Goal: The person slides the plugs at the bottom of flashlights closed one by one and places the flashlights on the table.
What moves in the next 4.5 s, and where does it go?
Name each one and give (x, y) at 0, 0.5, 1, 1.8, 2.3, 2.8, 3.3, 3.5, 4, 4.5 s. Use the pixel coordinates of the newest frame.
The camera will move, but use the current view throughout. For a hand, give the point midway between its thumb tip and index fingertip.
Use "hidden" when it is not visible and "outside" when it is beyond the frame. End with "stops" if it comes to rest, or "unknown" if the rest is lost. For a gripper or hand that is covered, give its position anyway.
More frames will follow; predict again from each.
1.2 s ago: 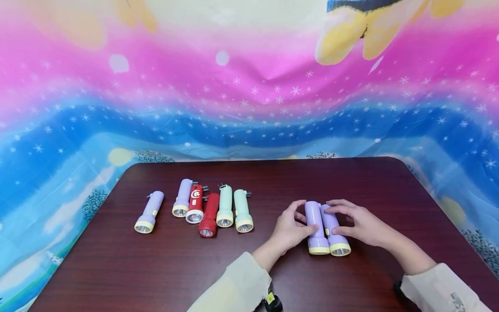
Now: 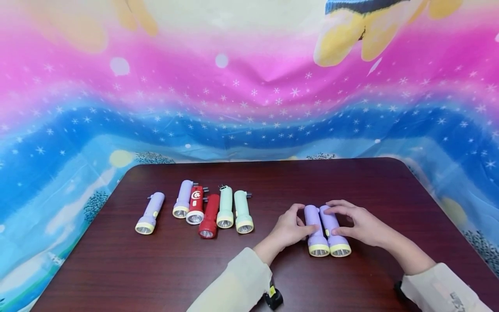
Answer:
mint green flashlight: (242, 212) (242, 212) (242, 212) (242, 212) (242, 212) (243, 211) (246, 211) (249, 213) (254, 217) (254, 217)
left hand: (314, 219) (312, 219) (304, 211) (259, 190) (243, 192) (245, 199) (249, 201) (252, 202) (257, 205) (258, 204)

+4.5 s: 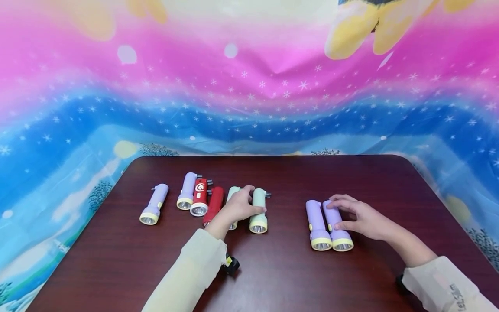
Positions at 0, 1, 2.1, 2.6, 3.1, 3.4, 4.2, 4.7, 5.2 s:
mint green flashlight: (259, 211) (259, 206) (259, 205) (261, 207) (262, 208) (265, 211) (270, 208) stops
left hand: (262, 199) (262, 197) (261, 197) (262, 198) (263, 199) (266, 201) (272, 197) stops
right hand: (333, 218) (333, 219) (335, 219) (338, 213) (333, 198) (323, 193) (294, 188) (284, 189) (280, 193)

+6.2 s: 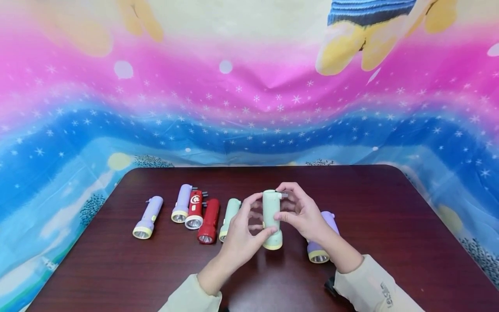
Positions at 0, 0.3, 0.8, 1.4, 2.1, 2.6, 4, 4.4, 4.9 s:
mint green flashlight: (272, 219) (272, 219) (271, 219) (270, 221) (270, 221) (269, 222) (264, 221) (261, 222) (261, 227)
right hand: (278, 204) (279, 204) (276, 203) (275, 204) (273, 205) (271, 206) (292, 202) (309, 213) (316, 225)

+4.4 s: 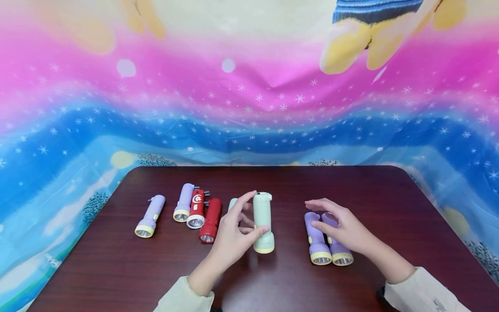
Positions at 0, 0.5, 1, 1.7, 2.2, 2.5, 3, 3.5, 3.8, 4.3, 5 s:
mint green flashlight: (263, 223) (263, 228) (269, 230) (283, 238) (290, 240) (292, 240) (295, 240) stops
left hand: (265, 211) (267, 215) (272, 218) (289, 227) (297, 228) stops
right hand: (311, 214) (318, 227) (317, 233) (316, 235) (317, 236) (317, 235) (316, 237) (317, 237) (317, 236) (314, 235) (309, 239)

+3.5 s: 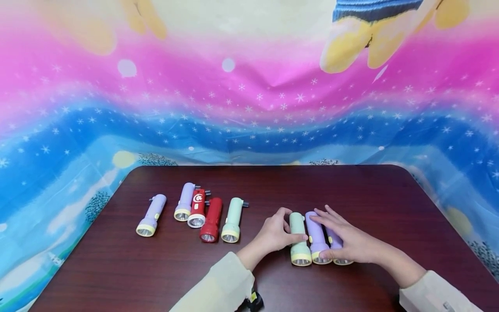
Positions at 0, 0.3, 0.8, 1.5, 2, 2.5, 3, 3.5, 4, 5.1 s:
left hand: (302, 226) (302, 226) (300, 227) (299, 227) (296, 228) (284, 218) (263, 205) (237, 199) (234, 206) (243, 212)
right hand: (318, 236) (317, 235) (315, 234) (310, 239) stops

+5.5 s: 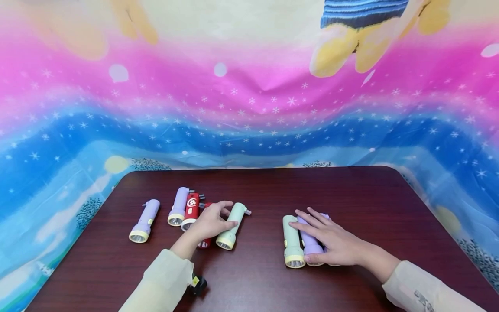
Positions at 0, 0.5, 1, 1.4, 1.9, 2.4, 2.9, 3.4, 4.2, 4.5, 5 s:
mint green flashlight: (232, 226) (230, 224) (225, 224) (223, 225) (226, 220) (228, 217) (230, 213) (234, 216) (236, 210) (235, 209) (239, 212)
left hand: (237, 214) (235, 213) (230, 212) (227, 214) (230, 212) (233, 210) (236, 207) (243, 205) (247, 203) stops

